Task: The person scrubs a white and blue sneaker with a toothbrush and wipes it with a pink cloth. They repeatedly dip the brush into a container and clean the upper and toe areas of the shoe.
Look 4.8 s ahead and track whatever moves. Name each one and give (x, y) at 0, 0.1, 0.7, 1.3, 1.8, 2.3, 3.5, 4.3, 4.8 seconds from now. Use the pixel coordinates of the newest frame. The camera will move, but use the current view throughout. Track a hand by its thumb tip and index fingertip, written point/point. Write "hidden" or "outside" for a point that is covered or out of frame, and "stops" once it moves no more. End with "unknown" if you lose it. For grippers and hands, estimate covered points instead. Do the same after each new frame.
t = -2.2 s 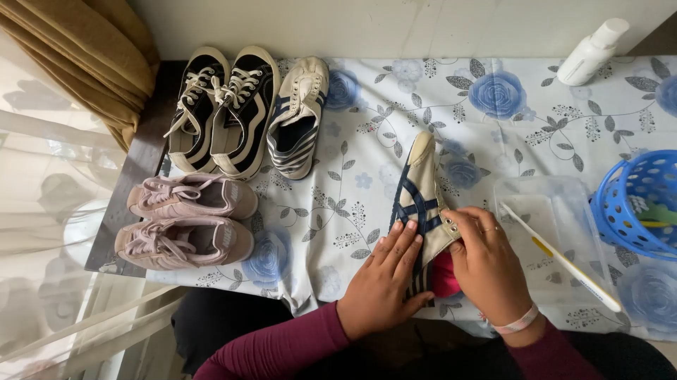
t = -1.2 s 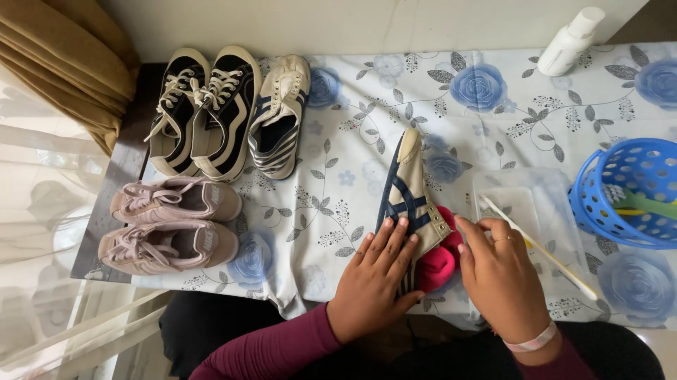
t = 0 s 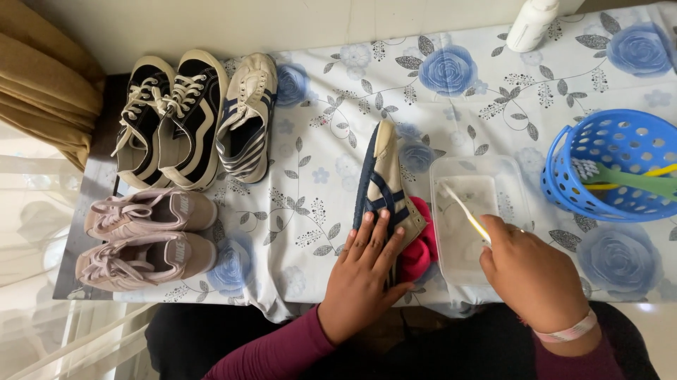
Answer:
white and blue laceless sneaker: (384, 195) (384, 193) (384, 194) (384, 192) (386, 195) (386, 194) (386, 194) (385, 194) (368, 194)
white and yellow toothbrush: (484, 232) (481, 235) (496, 228) (491, 232) (490, 226) (494, 224) (479, 233) (492, 225) (487, 209)
left hand: (414, 284)/(402, 229) (412, 285)/(401, 229) (412, 285)/(402, 229) (412, 285)/(402, 230) (415, 285)/(405, 232) (415, 284)/(405, 231) (413, 285)/(404, 232) (411, 283)/(402, 230) (394, 281)/(384, 230)
right hand: (496, 252)/(487, 224) (497, 255)/(482, 225) (507, 249)/(495, 221) (508, 257)/(490, 227) (516, 259)/(486, 219) (516, 265)/(490, 217) (501, 299)/(461, 230) (508, 282)/(470, 218) (502, 244)/(499, 187)

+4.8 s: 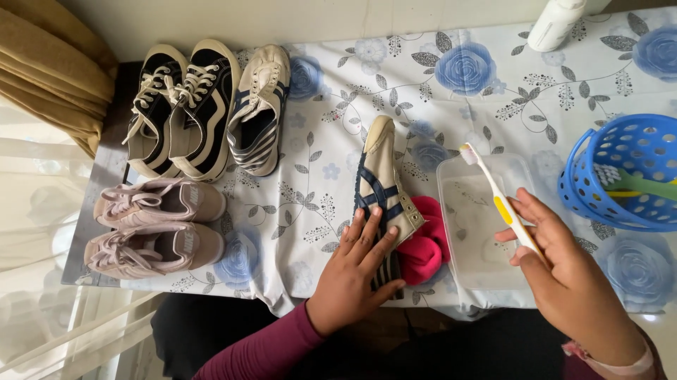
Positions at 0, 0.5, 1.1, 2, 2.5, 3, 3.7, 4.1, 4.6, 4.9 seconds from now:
white and blue laceless sneaker: (381, 193) (367, 192) (367, 192) (371, 192) (375, 189) (375, 190) (376, 192) stops
white and yellow toothbrush: (508, 214) (458, 206) (439, 177) (435, 164) (428, 174) (430, 160) (420, 176) (431, 166) (431, 174) (448, 171)
left hand: (404, 282)/(397, 230) (386, 276)/(380, 229) (386, 278)/(378, 228) (386, 275)/(381, 230) stops
right hand: (518, 250)/(518, 191) (465, 243)/(446, 199) (473, 182)/(431, 168) (476, 175)/(426, 154) (471, 185)/(420, 164) (475, 178)/(417, 153) (460, 185)/(404, 171) (474, 181)/(418, 160) (478, 189)/(416, 168) (494, 181)/(433, 166)

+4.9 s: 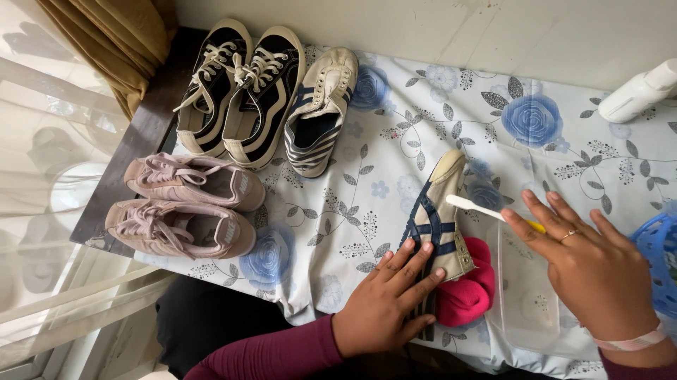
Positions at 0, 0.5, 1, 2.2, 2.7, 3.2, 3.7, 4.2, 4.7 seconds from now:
white and yellow toothbrush: (518, 222) (518, 228) (511, 235) (511, 218) (504, 237) (519, 231) (503, 224) (492, 236) (512, 225)
right hand: (565, 244)/(508, 214) (568, 251)/(505, 220) (559, 259)/(498, 226) (556, 248)/(501, 210) (551, 269)/(491, 229) (575, 255)/(508, 224) (551, 247)/(492, 216) (531, 247)/(477, 226) (554, 244)/(499, 216)

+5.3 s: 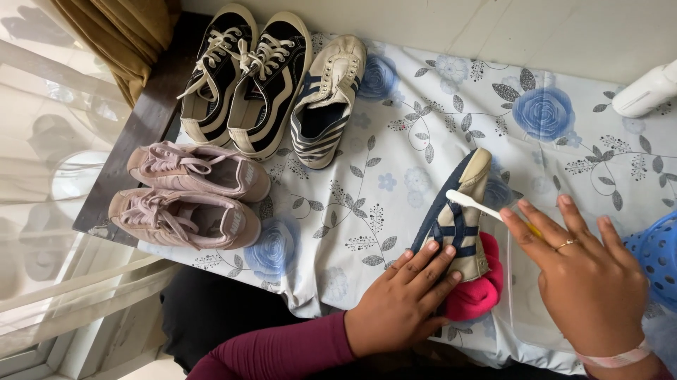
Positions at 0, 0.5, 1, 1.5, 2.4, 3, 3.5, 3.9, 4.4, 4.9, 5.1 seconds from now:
white and yellow toothbrush: (517, 224) (520, 233) (520, 226) (542, 215) (590, 262) (583, 280) (565, 304) stops
pink cloth: (474, 287) (474, 287) (474, 287) (474, 287) (474, 287) (474, 287) (497, 297) (469, 266) (479, 270) (482, 264) (476, 269)
right hand: (560, 251)/(507, 214) (563, 263)/(511, 224) (561, 261)/(507, 218) (575, 248)/(528, 207) (628, 326)/(590, 253) (528, 296)/(528, 270) (522, 286)/(515, 282) (461, 203)/(452, 198) (482, 214)/(458, 210) (491, 199)/(469, 189) (456, 217)/(461, 191)

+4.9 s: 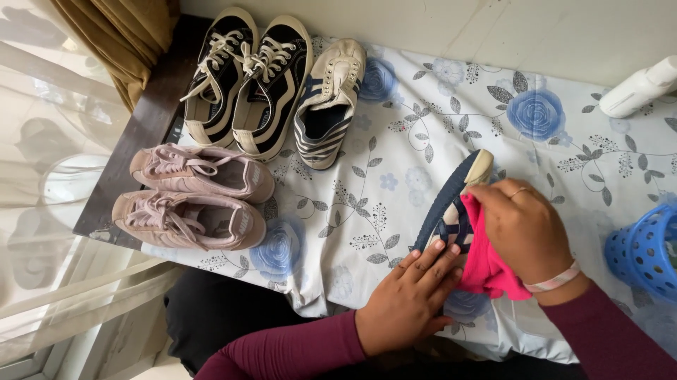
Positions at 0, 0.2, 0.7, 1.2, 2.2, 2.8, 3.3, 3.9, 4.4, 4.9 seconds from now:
white and blue laceless sneaker: (449, 220) (446, 220) (450, 222) (448, 224) (415, 225) (418, 248) (412, 255) (418, 231) (431, 198) (432, 204)
pink cloth: (484, 259) (479, 264) (481, 268) (465, 291) (464, 309) (464, 309) (464, 309) (464, 309) (464, 309) (466, 317)
left hand: (449, 323)/(459, 272) (448, 322)/(458, 270) (449, 323)/(458, 270) (443, 314)/(451, 269) (424, 316)/(430, 296) (360, 295)/(349, 284) (342, 262)/(348, 263) (386, 234)/(383, 230) (408, 161)/(413, 160) (452, 218)/(443, 180)
right hand: (490, 196)/(469, 187) (457, 215)/(461, 189) (482, 228)/(464, 214) (465, 295)/(484, 306) (453, 263)/(431, 249) (454, 270)/(448, 207) (434, 289)/(444, 229) (451, 278)/(459, 213) (443, 292)/(450, 217) (444, 310)/(446, 230)

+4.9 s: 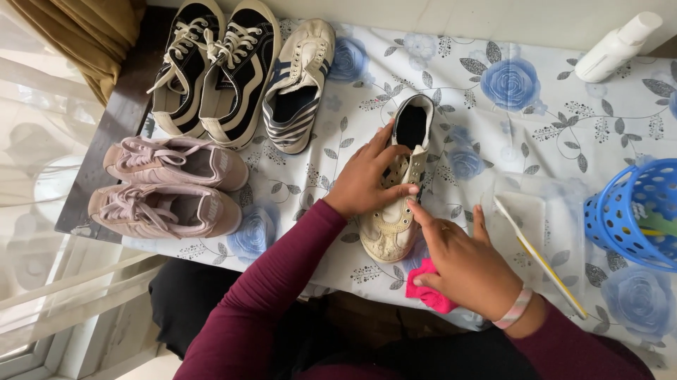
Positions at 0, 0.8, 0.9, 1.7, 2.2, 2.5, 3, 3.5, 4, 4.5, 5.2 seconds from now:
white and yellow toothbrush: (540, 256) (533, 246) (536, 250) (539, 253) (554, 256) (538, 263) (533, 260) (494, 240) (473, 226) (458, 242) (443, 250)
pink cloth: (429, 287) (449, 251) stops
left hand: (418, 192)/(411, 154) (408, 173)/(401, 175) (409, 173)/(403, 174) (418, 181)/(407, 174) (419, 182)/(406, 176) (421, 181)/(407, 175) (425, 181)/(407, 177) (393, 161)/(383, 163) (389, 159)/(379, 157) (393, 156)/(402, 134) (387, 156)/(382, 155)
right hand: (416, 283)/(413, 204) (489, 238)/(495, 209) (519, 261)/(527, 234) (553, 277)/(538, 245) (555, 277)/(553, 244) (537, 277)/(530, 244) (546, 292)/(528, 248) (506, 271)/(493, 231) (505, 248)/(476, 220) (489, 260)/(463, 237) (477, 264)/(447, 246)

